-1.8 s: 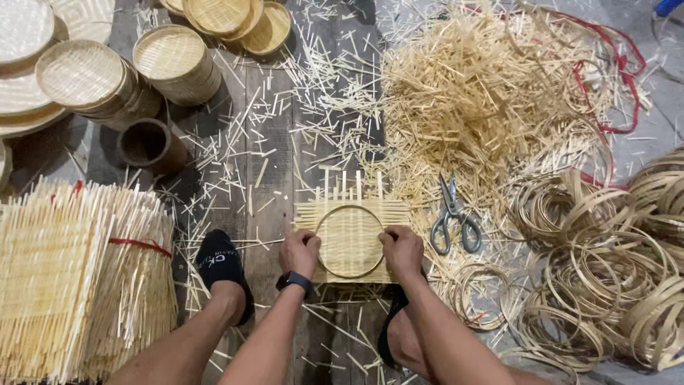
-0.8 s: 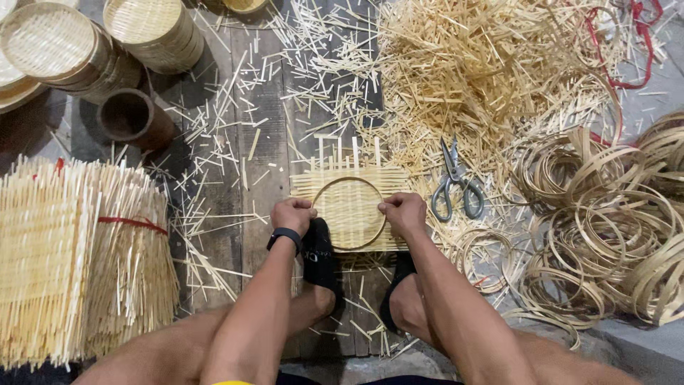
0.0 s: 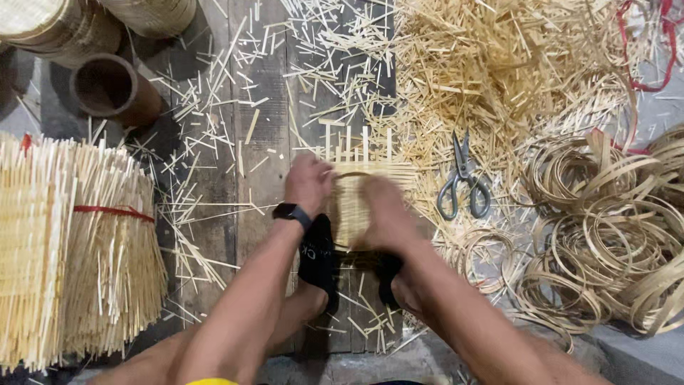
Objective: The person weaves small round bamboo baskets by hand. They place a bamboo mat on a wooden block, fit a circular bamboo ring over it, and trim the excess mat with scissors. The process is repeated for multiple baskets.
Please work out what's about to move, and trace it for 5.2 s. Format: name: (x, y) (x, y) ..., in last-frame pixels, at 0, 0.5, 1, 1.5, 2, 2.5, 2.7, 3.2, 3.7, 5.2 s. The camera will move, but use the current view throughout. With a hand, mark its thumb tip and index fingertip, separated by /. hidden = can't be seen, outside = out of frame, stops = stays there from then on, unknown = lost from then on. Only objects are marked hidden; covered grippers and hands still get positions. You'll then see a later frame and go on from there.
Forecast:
metal scissors: (463, 180) (463, 180) (463, 180) (463, 180) (463, 188) (453, 197) (460, 214) (401, 209) (411, 208) (406, 200)
round wooden mold block: hidden hidden hidden hidden (338, 203) (331, 211) (346, 202) (355, 212) (355, 220) (362, 217)
woven bamboo mat: (353, 205) (359, 207) (356, 219) (355, 213) (345, 229) (338, 218) (350, 213) (356, 223) (356, 230) (365, 206)
left hand: (333, 182)/(328, 181) (353, 174)/(355, 168) (349, 171)/(344, 179) (363, 190)/(343, 172) (319, 240)/(328, 232) (359, 227)/(338, 190) (364, 227)/(360, 188) (369, 236)/(346, 192) (359, 245)/(360, 195) (384, 232)/(339, 193)
right hand: (359, 241)/(369, 190) (343, 239)/(344, 202) (364, 170)/(367, 177) (420, 152)/(420, 169) (458, 220)/(470, 217) (444, 226)/(451, 218) (441, 236)/(453, 236) (409, 225)/(426, 224) (419, 224)/(432, 216) (416, 215)/(435, 200)

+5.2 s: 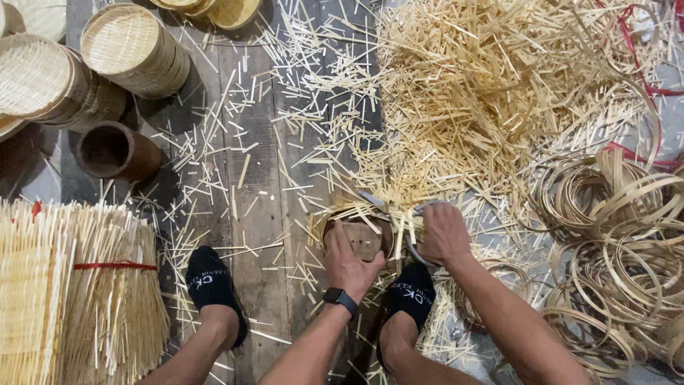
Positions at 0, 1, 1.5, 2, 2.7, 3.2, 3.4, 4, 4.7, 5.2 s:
metal scissors: (404, 219) (411, 223) (425, 228) (431, 227) (454, 210) stops
round wooden mold block: (361, 238) (356, 237) (355, 240) (356, 244) (361, 257) (361, 257) (361, 257) (355, 255) (350, 251) (371, 247)
woven bamboo mat: (357, 230) (362, 227) (358, 232) hidden hidden hidden hidden (356, 256) (350, 252) (358, 233)
thin bamboo ring: hidden hidden (352, 241) (351, 244) (363, 252) (361, 257) (358, 255) (356, 256) (350, 252) (358, 233)
left hand: (379, 254)/(332, 218) (369, 264)/(350, 208) (367, 257)/(339, 213) (356, 270)/(354, 223) (361, 226)/(353, 217) (333, 244)/(327, 244) (333, 247)/(324, 245) (340, 269)/(346, 267) (338, 274)/(340, 270) (345, 237)/(346, 226)
right hand: (416, 233)/(435, 217) (431, 232)/(432, 228) (427, 241)/(443, 221) (431, 238)/(445, 230) (385, 232)/(389, 233) (390, 250)/(394, 248) (389, 247)/(391, 248) (384, 259)/(389, 261) (380, 259)/(385, 262) (359, 255)/(366, 238)

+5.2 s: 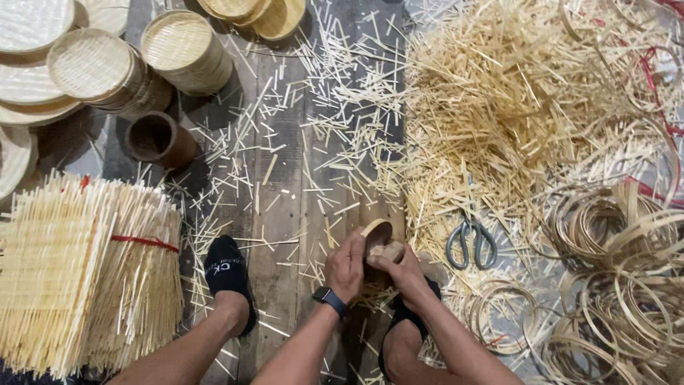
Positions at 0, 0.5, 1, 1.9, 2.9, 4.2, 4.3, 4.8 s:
round wooden mold block: (385, 252) (419, 248) (370, 246) (347, 233) hidden hidden hidden hidden
woven bamboo mat: (373, 237) (333, 217) hidden hidden hidden hidden hidden hidden
thin bamboo ring: (373, 237) (333, 217) hidden hidden hidden hidden hidden hidden
woven bamboo mat: (48, 273) (48, 273) (48, 273) (61, 266) (347, 233) (358, 232) stops
left hand: (361, 239)/(362, 229) (303, 186)/(303, 197) (346, 235)/(346, 237) (62, 248)/(42, 242) (313, 235)/(294, 222) (291, 216)/(243, 194) (290, 215)/(245, 192) (405, 215)/(430, 212)
right hand: (373, 259)/(381, 243) (442, 255)/(428, 240) (399, 238)/(382, 235) (390, 243)/(385, 251) (388, 236)/(392, 230) (584, 324)/(589, 308) (584, 331)/(589, 311) (448, 298)/(449, 270)

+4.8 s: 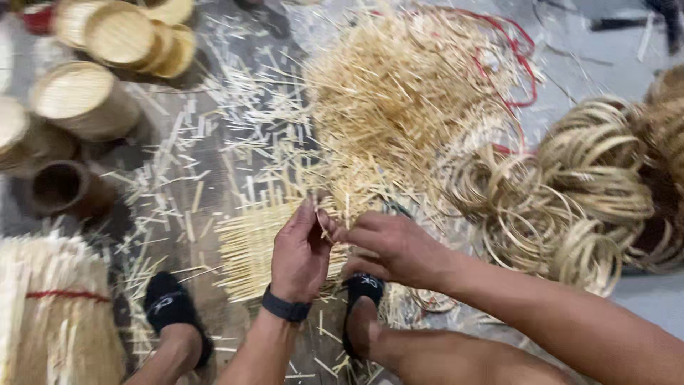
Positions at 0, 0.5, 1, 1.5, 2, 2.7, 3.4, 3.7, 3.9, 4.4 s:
thin bamboo ring: (333, 230) (334, 304) (326, 283) (300, 247) (295, 232) (294, 253) (290, 231) (296, 243) stops
left hand: (309, 207)/(328, 202) (272, 202)/(297, 244) (256, 204)/(290, 237) (255, 200)/(252, 219) (243, 205)/(243, 217) (260, 201)/(255, 221) (232, 211)/(243, 215) (255, 233)/(253, 233) (261, 244)/(256, 241) (264, 245)/(257, 243)
right hand: (350, 256)/(344, 232) (301, 254)/(305, 244) (291, 238)/(292, 218) (331, 194)/(332, 215) (340, 186)/(329, 212) (332, 198)/(351, 224) (327, 198)/(325, 206) (322, 221)/(324, 218) stops

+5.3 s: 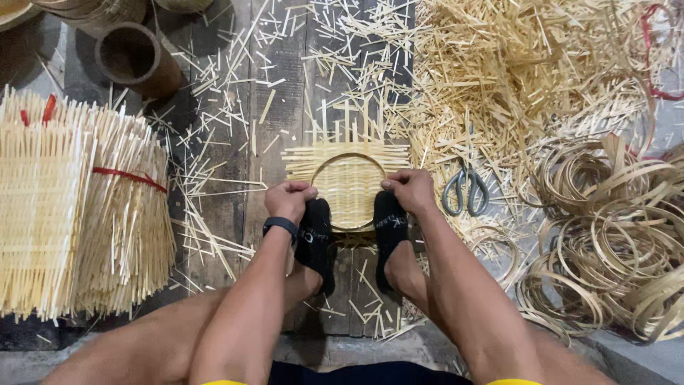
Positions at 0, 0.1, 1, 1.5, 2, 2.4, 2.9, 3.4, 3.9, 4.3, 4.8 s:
metal scissors: (466, 182) (466, 182) (466, 182) (466, 182) (466, 182) (450, 196) (470, 221) (442, 211) (409, 191) stops
round wooden mold block: hidden hidden hidden hidden (351, 185) (337, 190) (340, 186) (354, 190) (359, 202) (361, 204) (362, 207)
woven bamboo mat: (348, 187) (348, 187) (350, 181) (353, 183) (370, 198) (355, 199) (352, 186) (362, 191) (370, 200) stops
left hand: (314, 191)/(308, 187) (314, 193)/(308, 188) (343, 155)/(343, 152) (342, 152)/(340, 153) (344, 227)/(354, 218) (360, 200)/(320, 167) (360, 198)/(328, 155) (370, 210)/(350, 157) (363, 215)/(360, 169) (356, 218)/(359, 170) (359, 223)/(369, 176)
right hand: (385, 184)/(389, 181) (383, 184)/(388, 180) (346, 188)/(349, 165) (368, 143)/(359, 148) (473, 208)/(474, 206) (447, 219)/(459, 205) (471, 230)/(474, 229) (432, 226)/(450, 227) (418, 205)/(433, 197) (416, 210)/(432, 196) (420, 205)/(435, 195)

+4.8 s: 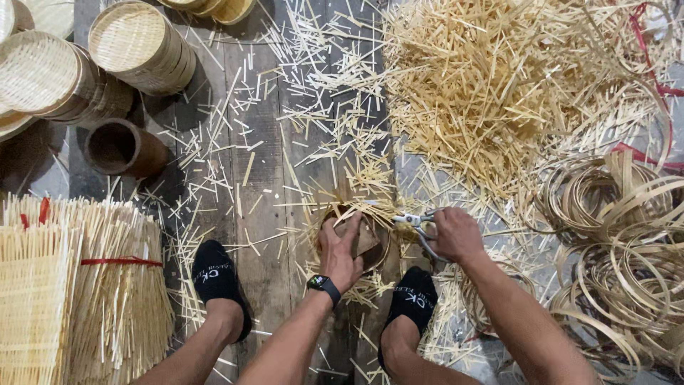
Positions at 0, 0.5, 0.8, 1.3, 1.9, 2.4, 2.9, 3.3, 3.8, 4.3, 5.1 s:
metal scissors: (411, 221) (402, 221) (405, 223) (411, 222) (399, 218) (402, 219) (397, 221) (462, 191) (469, 201) stops
round wooden mold block: (360, 240) (358, 238) (355, 238) (357, 233) (361, 234) (357, 242) (358, 251) (356, 245) (366, 254) (366, 254) (357, 242)
thin bamboo ring: hidden hidden hidden hidden (357, 235) (353, 240) (352, 244) (352, 246) (364, 250) (364, 252) (357, 244)
left hand: (355, 259)/(358, 211) (373, 263)/(370, 225) (372, 262)/(357, 212) (379, 251)/(347, 211) (365, 256)/(352, 210) (351, 268)/(367, 226) (345, 270)/(374, 236) (360, 264)/(359, 225) (358, 216)/(353, 213) (336, 220)/(330, 218) (342, 261)/(347, 259)
right hand: (421, 230)/(437, 218) (410, 232)/(427, 212) (418, 232)/(434, 216) (420, 231)/(434, 218) (415, 230)/(431, 217) (425, 228)/(431, 218) (415, 233)/(430, 219) (457, 212)/(481, 208) (389, 237)/(393, 233) (393, 243)/(400, 247) (387, 253)/(389, 257)

